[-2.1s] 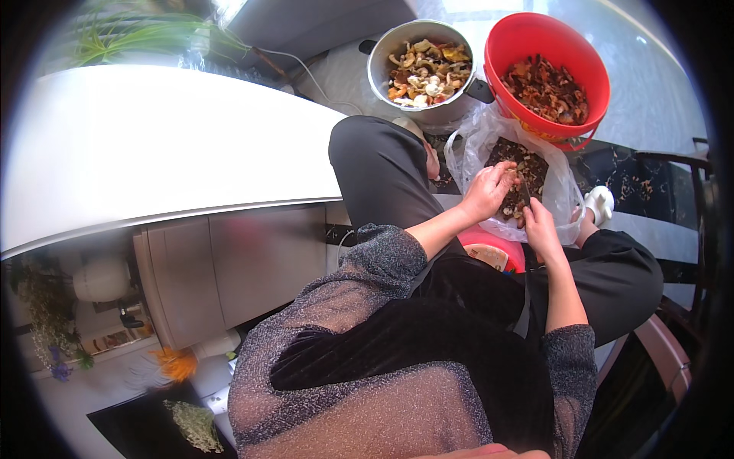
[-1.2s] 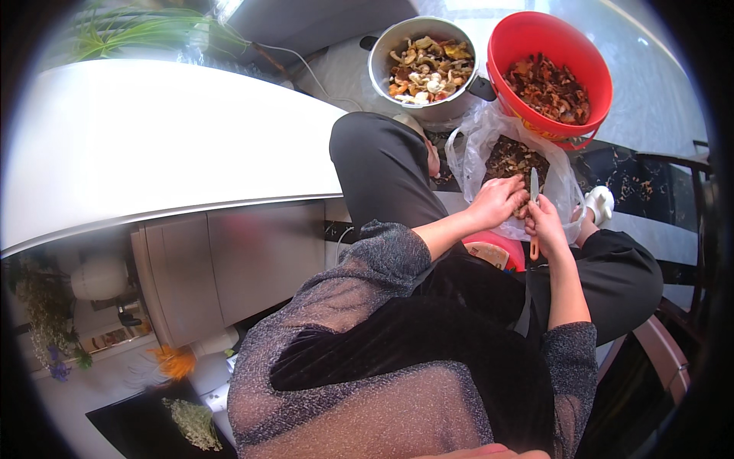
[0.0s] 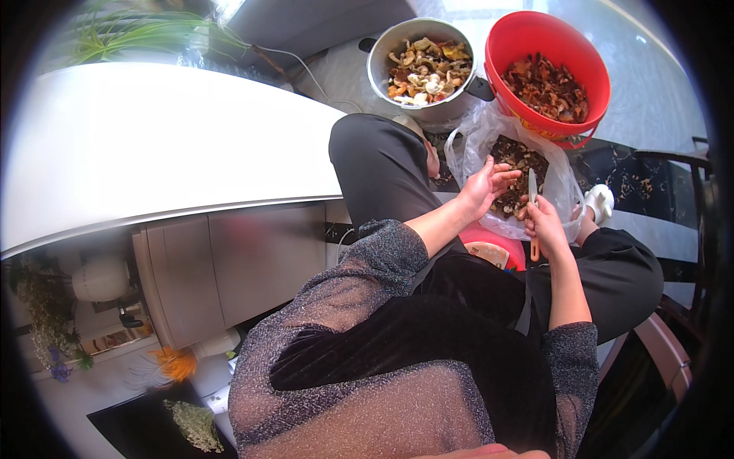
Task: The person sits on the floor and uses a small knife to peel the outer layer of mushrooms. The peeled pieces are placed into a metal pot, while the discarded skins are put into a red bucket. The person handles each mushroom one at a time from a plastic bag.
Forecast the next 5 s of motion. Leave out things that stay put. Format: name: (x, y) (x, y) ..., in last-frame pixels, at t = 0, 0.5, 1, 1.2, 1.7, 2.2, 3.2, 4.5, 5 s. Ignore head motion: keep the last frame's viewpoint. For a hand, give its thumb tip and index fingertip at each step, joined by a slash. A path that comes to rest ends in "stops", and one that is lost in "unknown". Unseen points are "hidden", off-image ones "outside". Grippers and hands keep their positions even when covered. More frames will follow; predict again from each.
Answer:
small knife with orange handle: (533, 204) (532, 201) (534, 195) (534, 193) (533, 196) (535, 202) (543, 193) (547, 174) (553, 185)
left hand: (490, 156)/(511, 166) (492, 156)/(511, 168) (507, 168)/(515, 166) (514, 196)/(527, 178) (511, 191)/(517, 178) (509, 180)/(517, 172) (509, 196)/(525, 174) (501, 187)/(500, 181) (502, 189)/(502, 180)
right hand: (527, 202)/(522, 198) (525, 202)/(519, 197) (531, 205)/(535, 192) (534, 205)/(539, 188) (530, 203)/(529, 193) (532, 202)/(525, 201) (542, 200)/(541, 200) (553, 187)/(553, 186) (567, 193)/(563, 188)

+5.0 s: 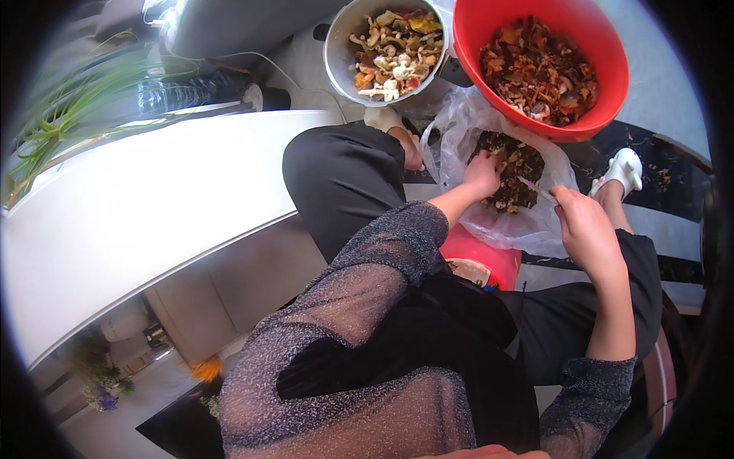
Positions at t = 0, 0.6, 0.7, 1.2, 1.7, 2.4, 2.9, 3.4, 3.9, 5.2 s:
small knife with orange handle: (546, 195) (549, 184) (549, 182) (545, 181) (541, 174) (533, 177) (531, 174) (529, 172) (536, 171) (540, 164)
small pale mushroom piece: hidden hidden hidden hidden (497, 160) (499, 189) (500, 185) (501, 181) (503, 185) hidden
left hand: (495, 173)/(495, 162) (498, 153)/(497, 147) (501, 153)/(499, 147) (504, 155)/(502, 151) (499, 164)/(496, 156) (496, 190)/(496, 183) (491, 180)/(499, 176) (494, 181)/(504, 185) (500, 186)/(503, 183) (499, 204)/(502, 203)
right hand: (563, 208)/(560, 199) (565, 196)/(562, 189) (566, 195)/(562, 187) (563, 193)/(559, 184) (562, 189)/(562, 183) (539, 186)/(533, 174) (525, 192)/(521, 178) (516, 190)/(517, 184) (520, 180)/(517, 177) (548, 203)/(547, 168)

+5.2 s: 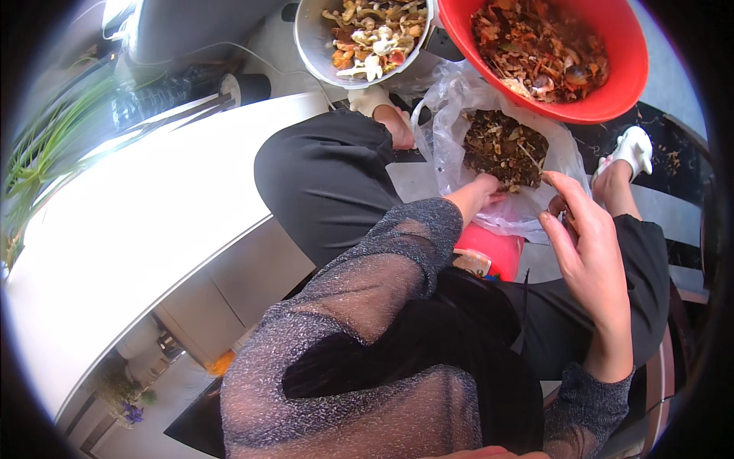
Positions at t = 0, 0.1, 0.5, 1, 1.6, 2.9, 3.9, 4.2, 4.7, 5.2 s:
small knife with orange handle: (544, 174) (551, 169) (559, 166) (548, 146) (538, 161) (558, 117) (548, 117) (547, 116) stops
left hand: (499, 182)/(503, 181) (502, 182)/(506, 181) (499, 181)/(500, 182) (504, 177)/(508, 171) (490, 172)/(490, 147) (571, 79)/(564, 68) (586, 92)/(569, 80) (584, 93)/(568, 81) (586, 101)/(559, 74) (584, 95)/(565, 78)
right hand: (549, 220)/(551, 179) (555, 216)/(556, 176) (555, 201)/(556, 169) (545, 180)/(549, 148) (539, 195)/(540, 165) (565, 180)/(562, 121) (558, 177)/(555, 125) stops

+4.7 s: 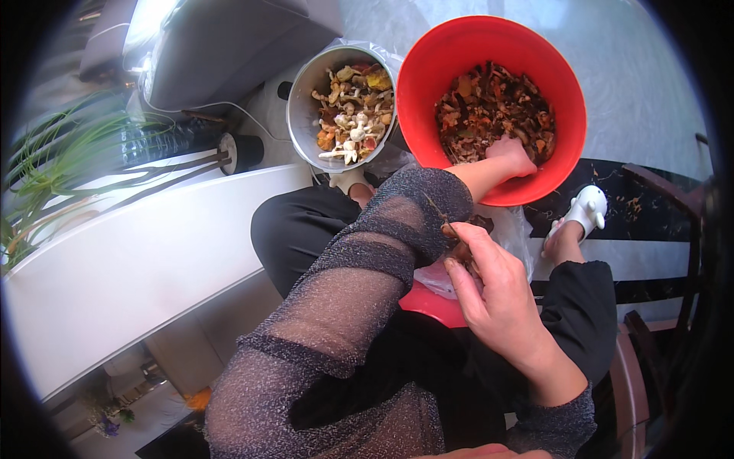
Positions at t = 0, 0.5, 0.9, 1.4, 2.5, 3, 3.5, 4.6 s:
small knife with orange handle: (447, 224) (445, 221) (447, 219) (528, 167) (482, 228) (482, 249) (477, 278) (491, 274)
brown-capped mushroom with pale stem: hidden hidden (507, 149) (464, 135) (415, 234) (417, 266) (431, 275) (454, 261)
left hand: (535, 173)/(513, 149) (532, 168)/(518, 153) (513, 149)/(507, 142) (460, 116)/(468, 124) (400, 213)/(415, 216) (409, 247)/(425, 256) (414, 240)/(441, 272) (438, 278)/(442, 270)
right hand: (453, 267)/(454, 231) (453, 264)/(453, 228) (454, 259)/(455, 224) (511, 191)/(509, 169) (468, 229)/(468, 211) (462, 265)/(462, 239) (457, 296)/(456, 277) (476, 272)/(476, 258)

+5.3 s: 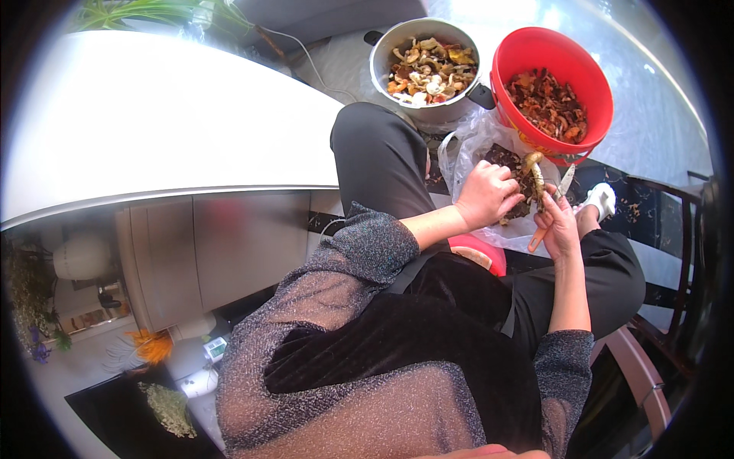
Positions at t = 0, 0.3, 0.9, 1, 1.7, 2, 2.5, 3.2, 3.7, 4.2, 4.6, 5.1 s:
small knife with orange handle: (557, 200) (556, 196) (556, 193) (557, 194) (548, 194) (551, 196) (550, 183) (550, 191) (541, 195) (520, 193) (531, 197) (538, 199)
brown-capped mushroom with pale stem: (536, 171) (530, 171) (528, 168) (530, 168) (520, 169) (514, 167) (522, 175) (521, 172) (509, 170) stops
left hand: (516, 195)/(516, 189) (522, 194)/(521, 182) (516, 200)/(515, 194) (509, 201)/(509, 195) (523, 183)/(526, 184) (521, 182)/(523, 179) (522, 194)/(521, 183) (515, 186)/(515, 173) (508, 186)/(516, 175) (510, 181)/(514, 171) (509, 182)/(513, 178) (510, 188)/(514, 187)
right hand: (544, 195)/(543, 184) (537, 197)/(538, 185) (534, 196)/(536, 184) (535, 196)/(537, 183) (525, 197)/(528, 182) (530, 194)/(533, 183) (527, 184)/(530, 180) (530, 189)/(529, 183) (536, 208)/(536, 191) (520, 212)/(522, 191) (528, 208)/(526, 194) (529, 203)/(534, 191)

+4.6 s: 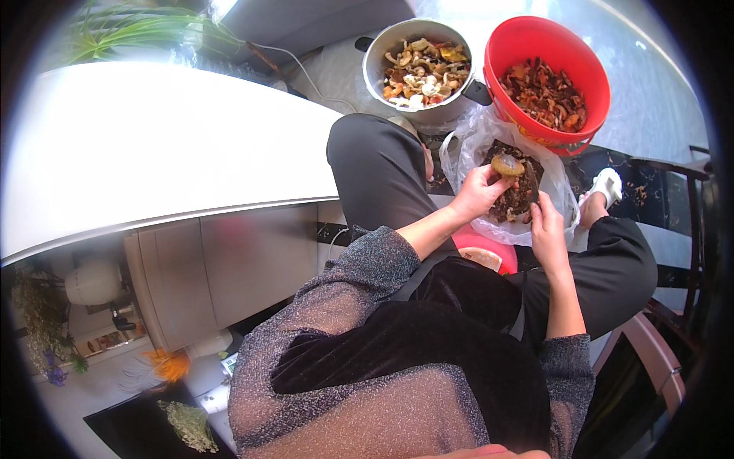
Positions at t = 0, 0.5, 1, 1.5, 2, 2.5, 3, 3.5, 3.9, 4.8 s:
small knife with orange handle: (536, 192) (543, 193) (529, 177) (534, 180) (540, 192) (540, 186) (535, 178) (532, 175) (534, 176) (546, 176)
left hand: (512, 178)/(516, 174) (513, 184)/(517, 183) (515, 189)/(519, 190) (517, 189)/(523, 190) (511, 180)/(517, 187) (511, 183)/(517, 188) (513, 186)/(517, 189) (513, 188)/(516, 190) (514, 189)/(517, 190) (513, 188)/(518, 177)
right hand: (533, 203)/(530, 189) (534, 198)/(538, 186) (531, 186)/(532, 177) (532, 186)/(537, 176) (533, 191)/(539, 188) (532, 187)/(533, 179) (526, 187)/(532, 176) (528, 184)/(532, 173) (528, 185)/(533, 176) (543, 192)/(543, 180)

